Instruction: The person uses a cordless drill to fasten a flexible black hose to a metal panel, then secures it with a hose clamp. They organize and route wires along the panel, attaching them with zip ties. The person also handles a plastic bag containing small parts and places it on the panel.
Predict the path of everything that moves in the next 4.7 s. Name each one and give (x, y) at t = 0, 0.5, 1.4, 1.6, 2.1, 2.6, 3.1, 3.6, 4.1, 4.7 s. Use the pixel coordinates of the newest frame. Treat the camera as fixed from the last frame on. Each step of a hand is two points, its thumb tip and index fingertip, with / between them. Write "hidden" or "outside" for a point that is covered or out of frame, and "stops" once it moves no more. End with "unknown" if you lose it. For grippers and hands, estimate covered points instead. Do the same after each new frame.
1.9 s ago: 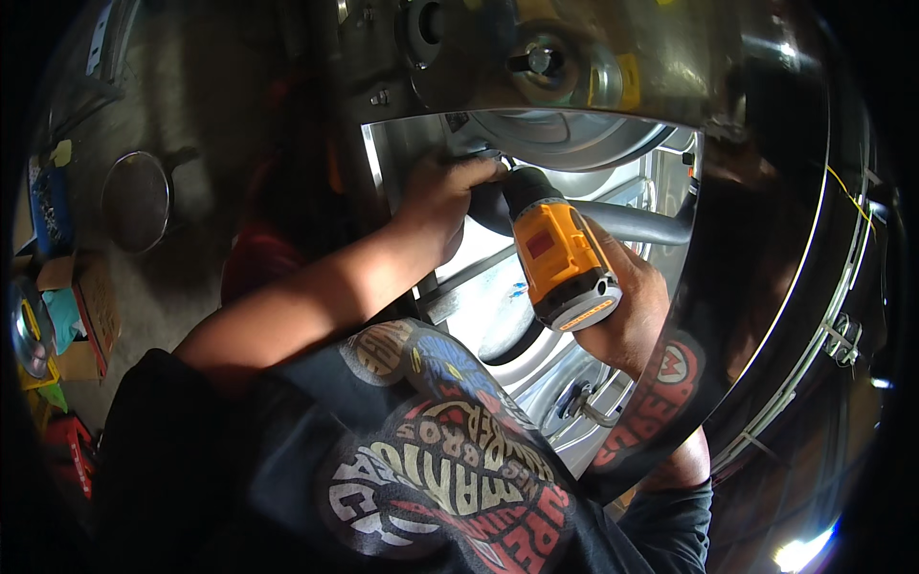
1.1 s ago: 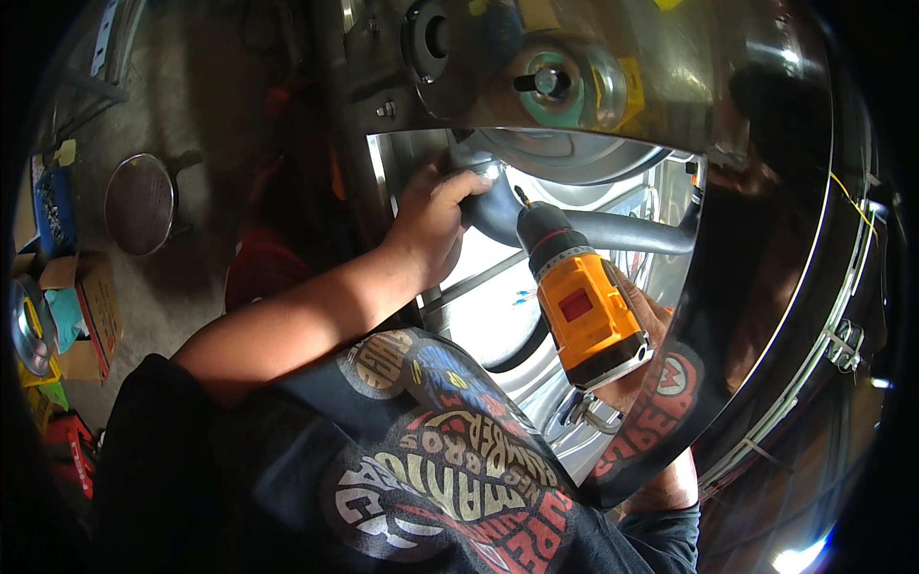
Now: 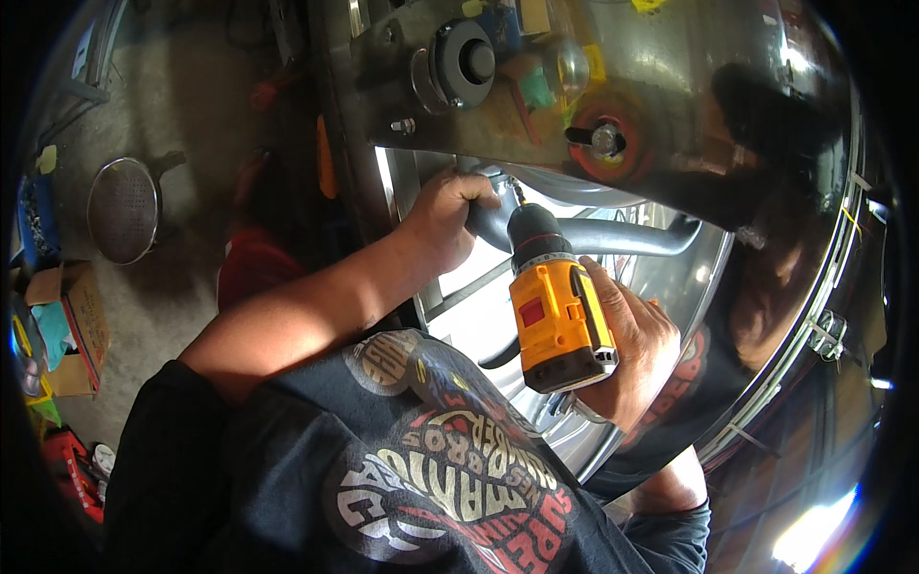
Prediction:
yellow and black cordless drill: (554, 306) (549, 300) (547, 299) (549, 297) (544, 296) (545, 293) (544, 292) (665, 332) outside (331, 301)
flexible black hose: (596, 235) (598, 234) (597, 233) (600, 232) (605, 234) (603, 232) (604, 230) (651, 260) stops
metal hose clamp: (501, 181) (503, 180) (504, 183) (505, 184) (501, 186) (498, 185) (499, 184) (481, 181) stops
left hand: (485, 194)/(489, 184) (493, 200)/(502, 178) (494, 197)/(494, 173) (495, 197)/(495, 171) (494, 200)/(496, 172) (490, 198)/(497, 171) (493, 200)/(495, 185) (437, 235)/(434, 211) (871, 336)/(835, 252) (479, 157)/(460, 171)
right hand: (553, 330)/(579, 259) (570, 331)/(593, 253) (578, 326)/(595, 250) (579, 322)/(595, 246) (587, 319)/(593, 247) (589, 316)/(594, 244) (585, 301)/(587, 231) (691, 362)/(699, 305) (527, 556)/(541, 533) (311, 297)/(374, 290)

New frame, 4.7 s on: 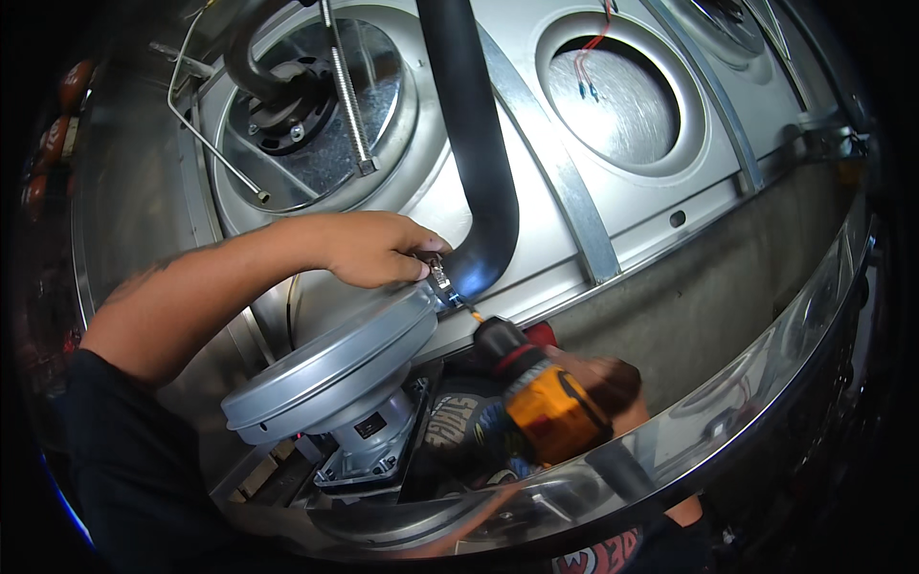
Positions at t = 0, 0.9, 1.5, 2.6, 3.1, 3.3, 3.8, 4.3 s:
yellow and black cordless drill: (543, 397) (506, 390) (502, 385) (503, 391) (494, 391) (491, 391) (491, 380) (500, 402)
flexible black hose: (472, 122) (466, 123) (460, 118) (467, 128) (475, 130) (483, 127) (483, 135) (467, 155)
left hand: (425, 275)/(445, 257) (506, 218)/(514, 268) (521, 202)/(526, 213) (506, 177)/(516, 181) (517, 242)/(509, 271) (518, 255)/(499, 273) (510, 250)/(499, 275) (513, 243)/(499, 275)
right hand: (536, 410)/(547, 353) (496, 421)/(511, 358) (488, 420)/(515, 330) (491, 417)/(517, 342) (494, 415)/(516, 345) (492, 415)/(516, 349) (488, 410)/(518, 333) (490, 425)/(518, 345)

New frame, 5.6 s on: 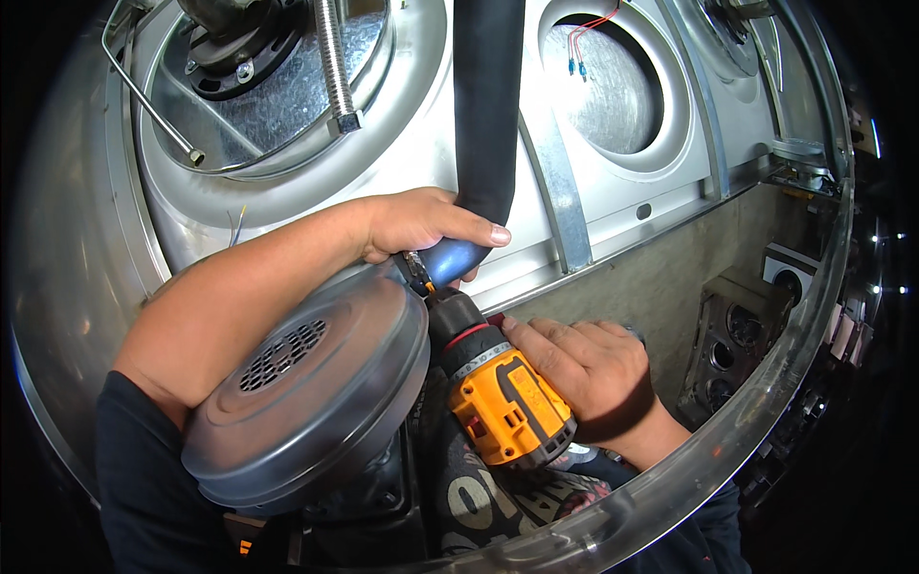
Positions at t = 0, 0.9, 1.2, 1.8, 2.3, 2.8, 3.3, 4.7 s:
yellow and black cordless drill: (498, 387) (505, 385) (504, 385) (504, 384) (495, 388) (578, 388) (553, 391) (528, 398)
flexible black hose: (487, 100) (485, 106) (483, 108) (482, 108) (478, 116) (473, 114) stops
left hand: (511, 237)/(482, 265) (501, 236)/(474, 260) (509, 235)/(477, 260) (502, 236)/(475, 259) (494, 238)/(473, 257) (427, 297)/(446, 278) (428, 302)/(438, 271) (480, 260)/(470, 258)
right hand: (532, 368)/(514, 322) (498, 392)/(524, 315) (498, 396)/(518, 313) (496, 396)/(510, 314) (496, 397)/(506, 323) (548, 409)/(563, 354) (540, 406)/(561, 341) (508, 404)/(527, 352)

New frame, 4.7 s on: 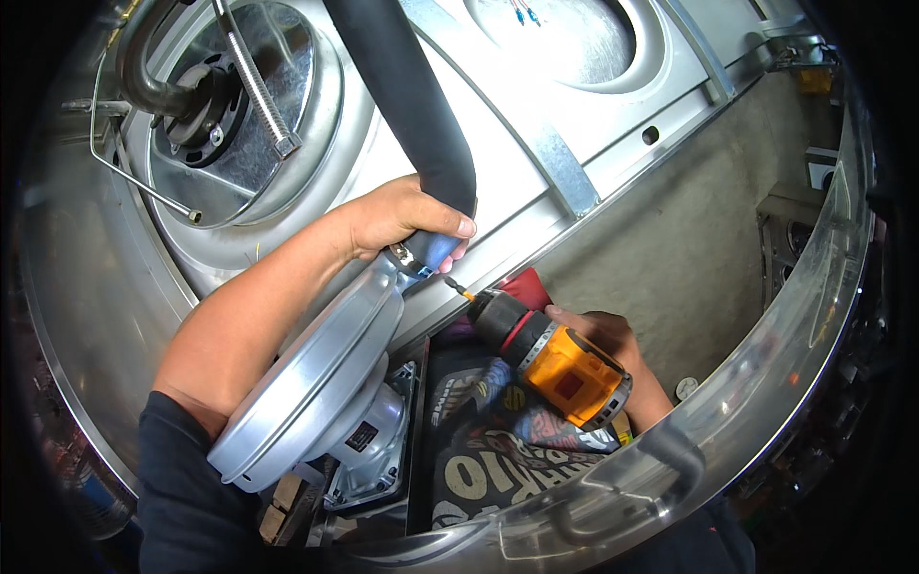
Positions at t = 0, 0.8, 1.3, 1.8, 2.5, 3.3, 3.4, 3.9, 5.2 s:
yellow and black cordless drill: (559, 363) (499, 373) (500, 371) (495, 374) (490, 374) (483, 377) (486, 376) (499, 359) (499, 354)
right hand: (541, 374)/(544, 313) (485, 384)/(498, 333) (485, 384)/(486, 326) (482, 398)/(502, 320) (477, 399)/(495, 319) (478, 391)/(489, 318) (480, 395)/(491, 320) (501, 386)/(501, 307) (509, 367)/(504, 298)

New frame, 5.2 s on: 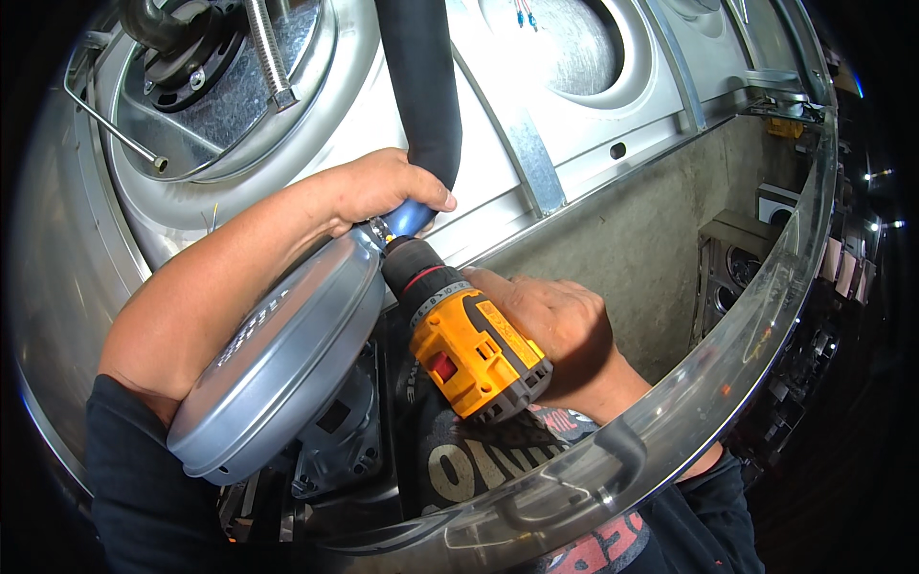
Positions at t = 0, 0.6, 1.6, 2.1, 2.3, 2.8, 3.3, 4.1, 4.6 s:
yellow and black cordless drill: (467, 336) (468, 337) (469, 338) (468, 336) (469, 336) (468, 337) (588, 392) (463, 348) (466, 349)
flexible black hose: (425, 76) (426, 79) (427, 81) (425, 84) (426, 85) (426, 88) (390, 43) (354, 70) outside
left hand: (446, 204)/(434, 208) (449, 204)/(437, 209) (465, 194)/(441, 211) (464, 194)/(438, 209) (463, 194)/(439, 208) (461, 196)/(437, 210) (408, 196)/(407, 187) (388, 136)/(390, 137) (393, 142)/(382, 153)
right hand: (474, 349)/(478, 281) (472, 354)/(478, 280) (474, 359)/(479, 281) (473, 354)/(476, 280) (473, 352)/(475, 277) (474, 351)/(474, 280) (550, 402)/(571, 355) (445, 381)/(466, 350) (446, 381)/(465, 347)

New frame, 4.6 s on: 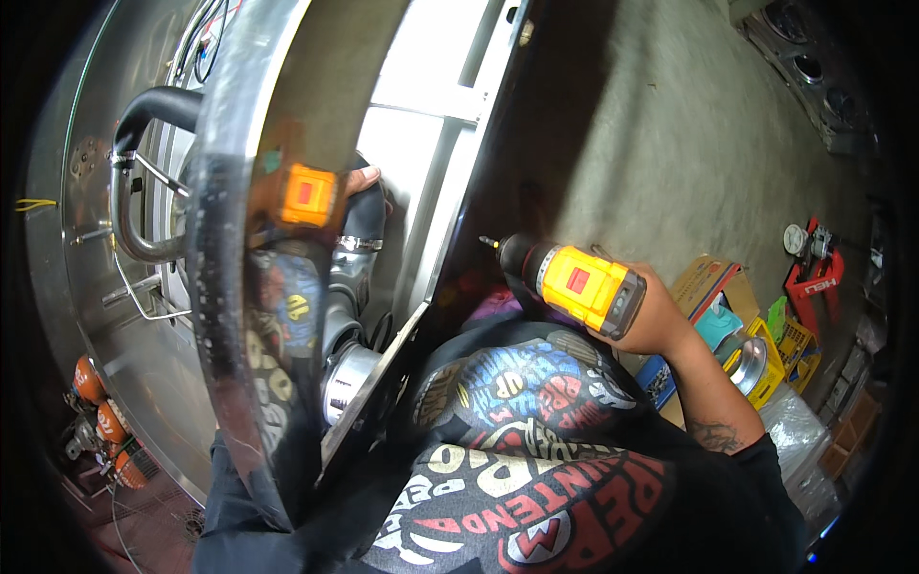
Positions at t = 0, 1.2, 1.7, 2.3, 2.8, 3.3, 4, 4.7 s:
yellow and black cordless drill: (576, 284) (518, 244) (511, 257) (524, 245) (519, 263) (590, 198) (583, 178) (544, 253)
flexible black hose: (181, 106) (319, 99) (333, 97) (337, 101) (327, 96) (322, 73) (322, 73) (336, 90)
metal hose clamp: (359, 244) (359, 244) (359, 244) (359, 244) (359, 244) (370, 235) (387, 233) (411, 231)
left hand: (373, 174)/(379, 187) (397, 137)/(434, 132) (413, 136)/(450, 146) (397, 137)/(447, 149) (398, 131)/(452, 166) (409, 242)/(434, 228) (395, 257)/(414, 231) (418, 112)/(446, 147)
right hand: (578, 328)/(572, 283) (537, 276)/(483, 222) (525, 266)/(481, 203) (546, 274)/(479, 202) (543, 260)/(485, 201) (580, 237)/(551, 201) (602, 259)/(545, 213) (559, 261)/(511, 202)

